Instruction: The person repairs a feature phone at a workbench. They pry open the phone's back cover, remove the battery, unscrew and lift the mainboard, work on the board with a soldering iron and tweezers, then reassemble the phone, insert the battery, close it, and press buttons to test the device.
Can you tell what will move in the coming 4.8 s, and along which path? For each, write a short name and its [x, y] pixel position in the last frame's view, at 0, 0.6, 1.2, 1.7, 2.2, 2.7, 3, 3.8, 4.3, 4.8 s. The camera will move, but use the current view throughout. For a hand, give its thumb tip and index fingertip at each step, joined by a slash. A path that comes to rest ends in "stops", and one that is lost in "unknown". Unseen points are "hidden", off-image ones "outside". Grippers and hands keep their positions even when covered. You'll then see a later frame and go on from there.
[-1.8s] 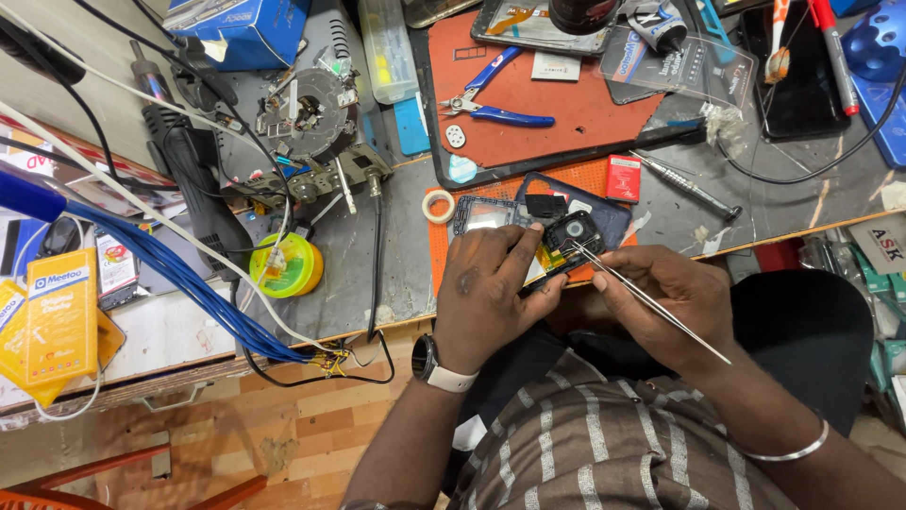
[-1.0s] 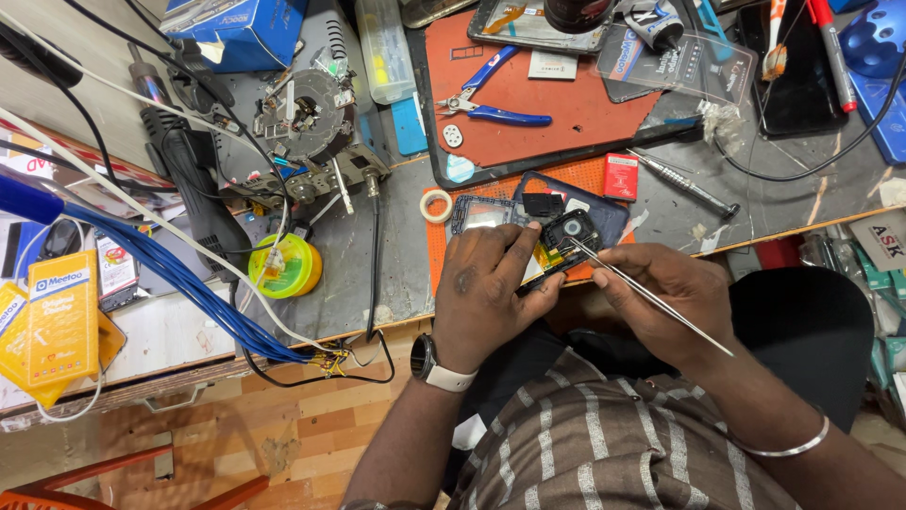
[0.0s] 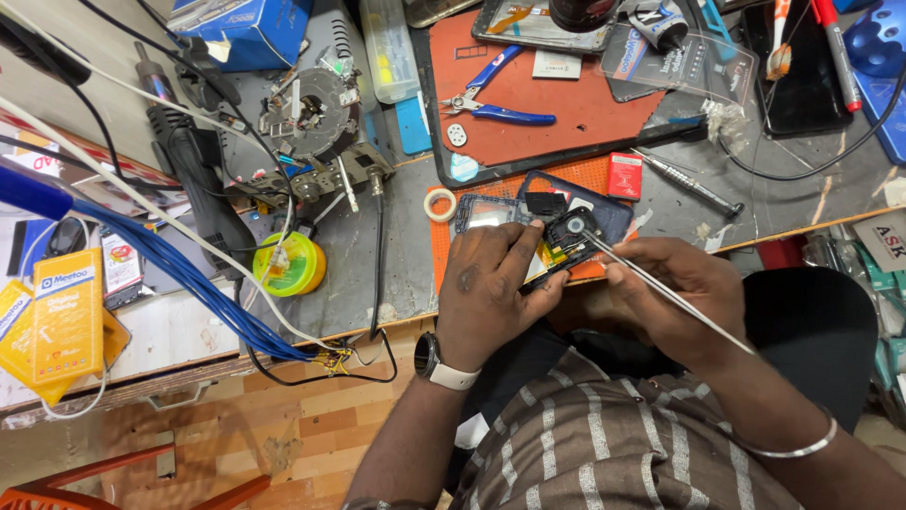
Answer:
metal tweezers: [668, 293] [629, 295] [667, 261] [666, 267] [665, 223] [637, 196] [644, 207] [616, 232] [639, 244] [655, 236]
black phone frame: [565, 237] [572, 202] [598, 186] [599, 192] [581, 169] [564, 163] [563, 170] [558, 179] [565, 183] [580, 179]
green phone mainboard: [553, 254] [571, 231] [587, 211] [587, 215] [581, 205] [551, 211] [553, 215] [537, 221] [564, 224] [575, 215]
left hand: [561, 276]/[540, 220] [557, 215]/[560, 190] [607, 230]/[585, 188] [602, 229]/[588, 192] [557, 187]/[554, 173] [543, 199]/[513, 169] [545, 202]/[517, 182] [528, 206]/[514, 188] [552, 209]/[526, 186] [567, 199]/[535, 174]
right hand: [614, 274]/[615, 253] [570, 276]/[585, 240] [609, 248]/[602, 231] [612, 259]/[607, 234] [614, 204]/[627, 180] [594, 176]/[611, 155] [596, 187]/[612, 166] [576, 201]/[588, 179] [591, 210]/[603, 188] [608, 202]/[622, 186]

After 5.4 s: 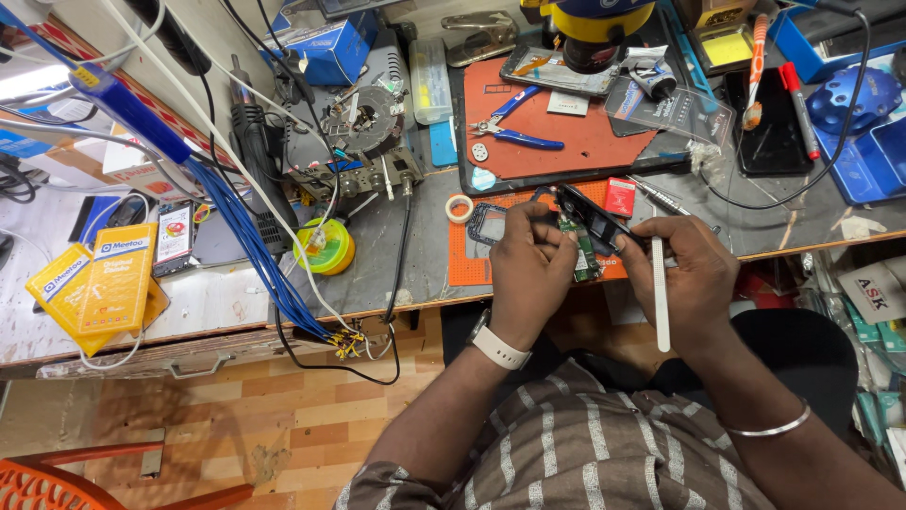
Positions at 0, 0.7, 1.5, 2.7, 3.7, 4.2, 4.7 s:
metal tweezers: [660, 286] [629, 262] [649, 276] [608, 266] [613, 261] stops
black phone frame: [589, 217] [568, 211] [548, 188] [523, 192] [525, 187] [527, 188] [516, 191]
green phone mainboard: [580, 252] [583, 258] [591, 222] [583, 209] stops
left hand: [572, 233]/[547, 209] [556, 228]/[538, 210] [533, 209]/[526, 202] [519, 233]/[505, 233] [525, 237]/[527, 219] stops
right hand: [623, 238]/[640, 231] [605, 235]/[617, 219] [601, 244]/[621, 219] [554, 247]/[557, 234] [562, 247]/[561, 236] [568, 252]/[565, 240] [566, 254]/[564, 240]

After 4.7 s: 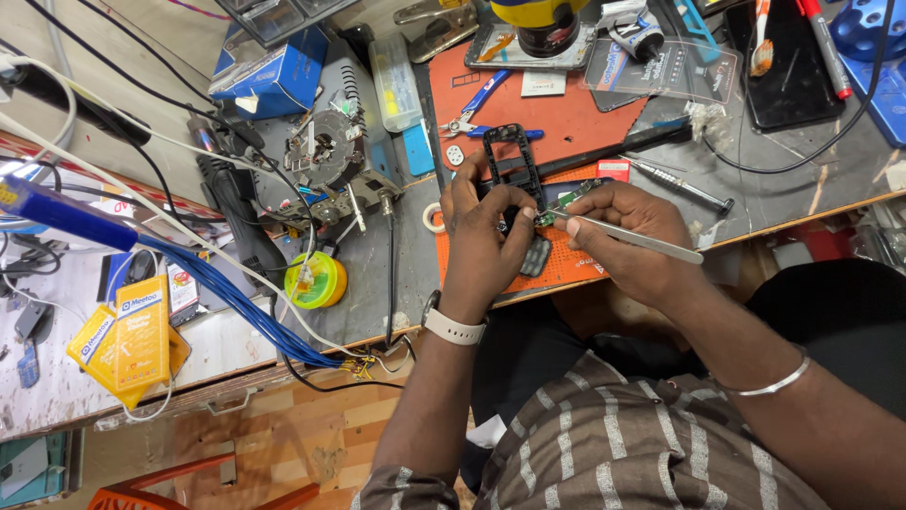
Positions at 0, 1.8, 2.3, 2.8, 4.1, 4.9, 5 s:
metal tweezers: [627, 237] [656, 231] [656, 231] [656, 231] [662, 204] [578, 265] [513, 250]
black phone frame: [514, 170] hidden [529, 155] [529, 155] [508, 175] stops
blue soldering iron: hidden hidden hidden hidden [857, 11] [779, 116] [792, 128]
left hand: [530, 213]/[527, 204] [551, 175]/[542, 153] [586, 182]/[580, 174] [587, 188]/[583, 180] [667, 284]/[682, 259] [604, 252]/[599, 239] [548, 237]/[549, 229]
right hand: [574, 229]/[571, 213] [438, 81]/outside unknown

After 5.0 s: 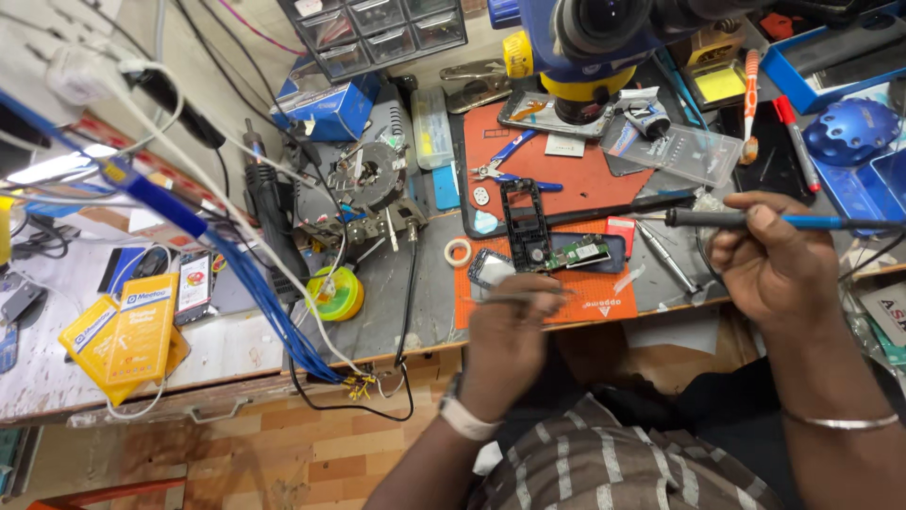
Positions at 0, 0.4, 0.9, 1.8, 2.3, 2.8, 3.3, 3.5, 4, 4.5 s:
metal tweezers: [521, 296] [475, 268] [487, 285] [485, 293] [487, 296] [477, 299] stops
blue soldering iron: [764, 221] [723, 253] [732, 275] [730, 275] [725, 276] [721, 274] [717, 276] stops
left hand: [546, 291]/[547, 283] [507, 286]/[492, 271] [523, 310]/[507, 295] [517, 320]/[499, 305] [514, 322]/[498, 308] [495, 316]/[495, 300] stops
right hand: [758, 214]/[739, 216] [694, 258]/[693, 246] [715, 281]/[709, 270] [710, 281]/[707, 273] [710, 282]/[705, 273] [706, 281]/[701, 272] [698, 284]/[693, 274] stops

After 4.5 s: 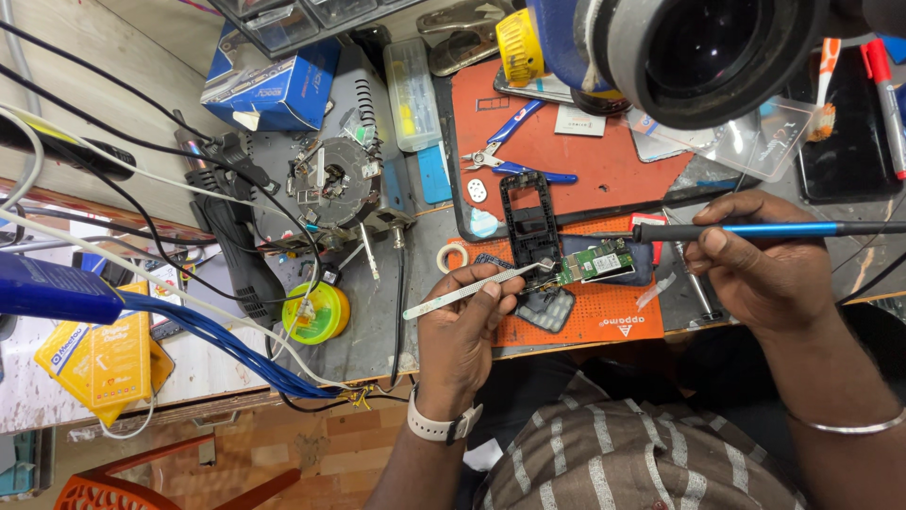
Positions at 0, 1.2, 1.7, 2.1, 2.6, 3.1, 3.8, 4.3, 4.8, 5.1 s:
metal tweezers: [471, 289] [473, 286] [471, 288] [473, 296] [480, 308] stops
blue soldering iron: [739, 231] [738, 229] [740, 231] [729, 229] [725, 256] [724, 251] stops
left hand: [491, 283]/[490, 269] [491, 280]/[491, 266] [491, 280]/[491, 269] [494, 290]/[495, 279] [504, 298]/[508, 288] stops
right hand: [714, 240]/[710, 226] [713, 237]/[707, 225] [716, 238]/[709, 225] [695, 253]/[702, 227] [674, 264]/[675, 256] [668, 262]/[665, 252] [663, 261]/[660, 255] stops

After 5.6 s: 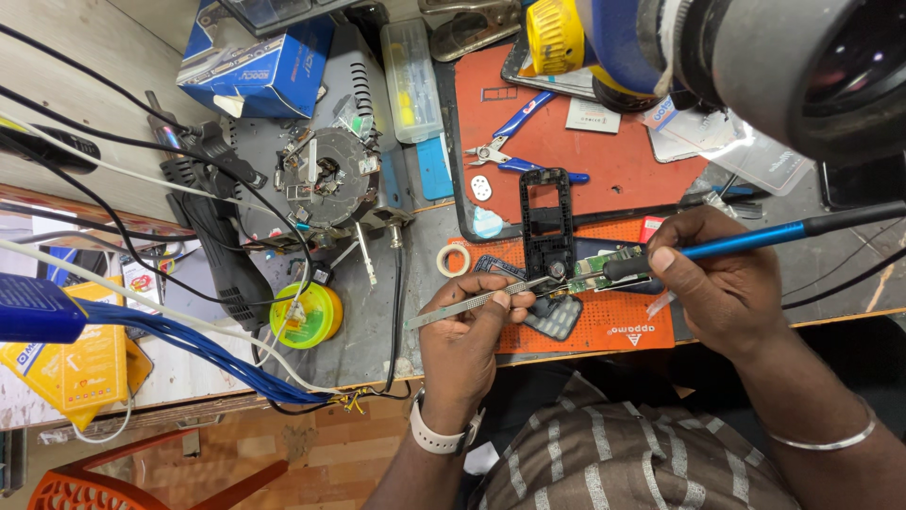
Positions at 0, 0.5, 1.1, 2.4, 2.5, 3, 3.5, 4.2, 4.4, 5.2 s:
left hand: [498, 292]/[501, 280] [498, 292]/[501, 280] [498, 293]/[501, 281] [497, 293]/[500, 283] [497, 293]/[500, 283] [496, 294]/[501, 282] [494, 297]/[496, 285] [491, 291]/[496, 281] [490, 290]/[493, 280] [481, 284]/[487, 278]

